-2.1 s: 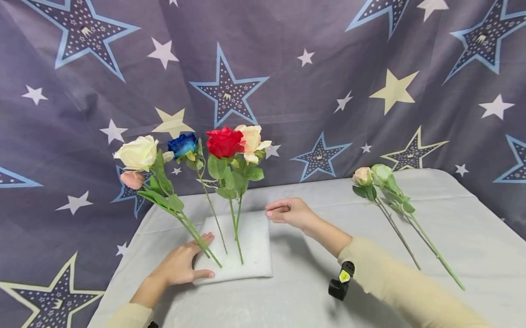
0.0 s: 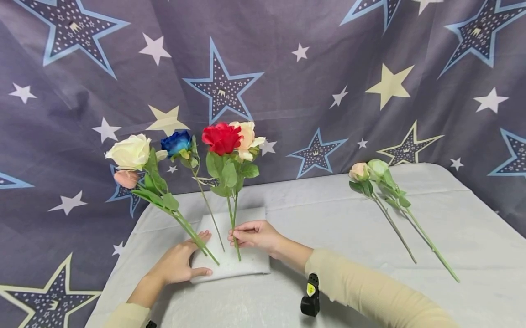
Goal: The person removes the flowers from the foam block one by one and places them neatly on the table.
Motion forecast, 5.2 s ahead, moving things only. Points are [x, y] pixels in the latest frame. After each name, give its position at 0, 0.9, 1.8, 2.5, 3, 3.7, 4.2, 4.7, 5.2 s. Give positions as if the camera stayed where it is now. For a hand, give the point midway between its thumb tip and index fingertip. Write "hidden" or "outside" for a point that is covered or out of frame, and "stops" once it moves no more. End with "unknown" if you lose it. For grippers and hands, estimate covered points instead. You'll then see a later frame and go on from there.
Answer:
red rose: [227, 176] [222, 169] [250, 166] [257, 179] [282, 173] [316, 169] [336, 179] [347, 189] [356, 199]
right hand: [227, 233] [228, 225] [254, 220] [267, 237] [288, 233] [323, 223] [345, 224] [356, 227] [365, 232]

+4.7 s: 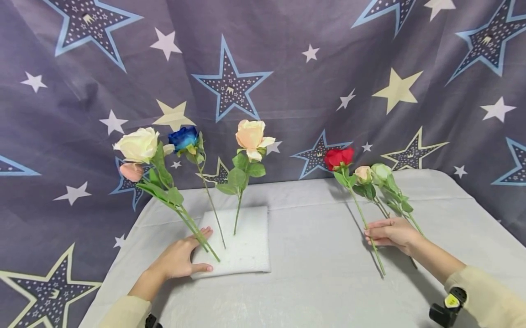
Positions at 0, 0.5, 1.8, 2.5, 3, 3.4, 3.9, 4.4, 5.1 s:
red rose: [352, 191] [360, 201] stops
large peach rose: [244, 178] [244, 178] [244, 178] [244, 178] [244, 178] [244, 178] [244, 178] [244, 182] [253, 190]
right hand: [358, 230] [367, 235] [368, 217] [316, 200] [280, 201] [257, 201] [241, 206] [237, 209] [237, 216]

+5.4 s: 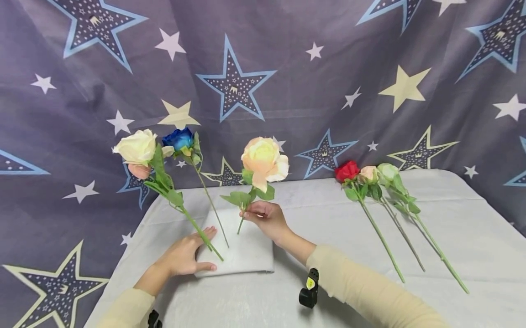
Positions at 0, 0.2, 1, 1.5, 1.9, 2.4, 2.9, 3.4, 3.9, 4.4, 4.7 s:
large peach rose: [254, 189] [255, 187] [259, 182] [246, 180] [261, 175] [273, 188] [297, 201] [316, 209] [334, 215] [342, 210] [344, 209]
right hand: [239, 213] [240, 211] [241, 207] [234, 204] [249, 204] [270, 214] [293, 219] [314, 225] [333, 229] [336, 221] [340, 219]

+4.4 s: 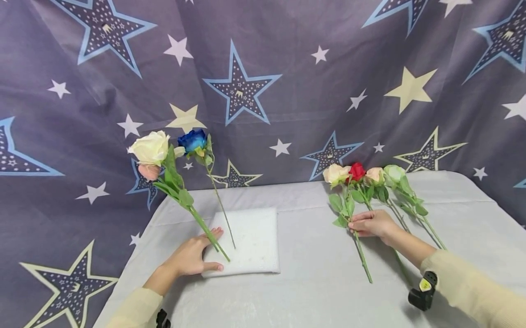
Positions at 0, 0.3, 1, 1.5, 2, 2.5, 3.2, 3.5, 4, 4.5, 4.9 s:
blue rose: [212, 179] [212, 179] [212, 179] [212, 179] [212, 179] [212, 179] [212, 179] [212, 179] [230, 179] [233, 180] [224, 189]
right hand: [342, 223] [346, 221] [349, 214] [337, 196] [298, 192] [257, 198] [225, 210] [221, 212] [224, 214] [228, 215] [223, 216]

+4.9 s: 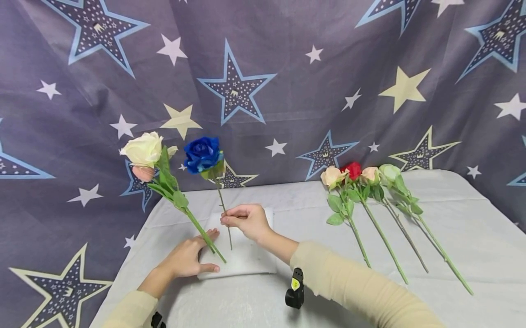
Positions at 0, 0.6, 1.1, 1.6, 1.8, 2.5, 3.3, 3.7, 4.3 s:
blue rose: [219, 190] [241, 172] [267, 187] [290, 202] [299, 204] [319, 208] [324, 206] [322, 210] [322, 210]
right hand: [218, 217] [236, 205] [264, 213] [287, 223] [297, 224] [317, 222] [320, 221] [322, 219] [321, 212]

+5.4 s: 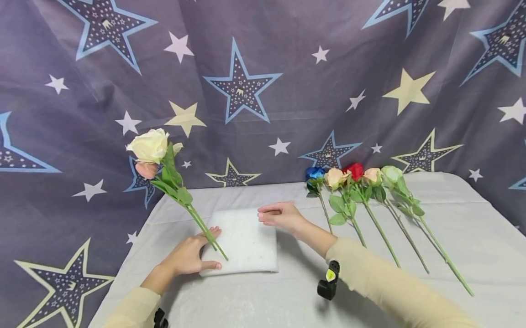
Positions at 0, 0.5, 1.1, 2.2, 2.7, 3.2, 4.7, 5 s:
cream white rose: [175, 184] [175, 184] [175, 184] [211, 183] [217, 181] [223, 183] [253, 182] [248, 182]
right hand: [254, 213] [219, 218] [203, 226] [211, 222] [214, 220] [216, 220] [232, 225] [230, 226]

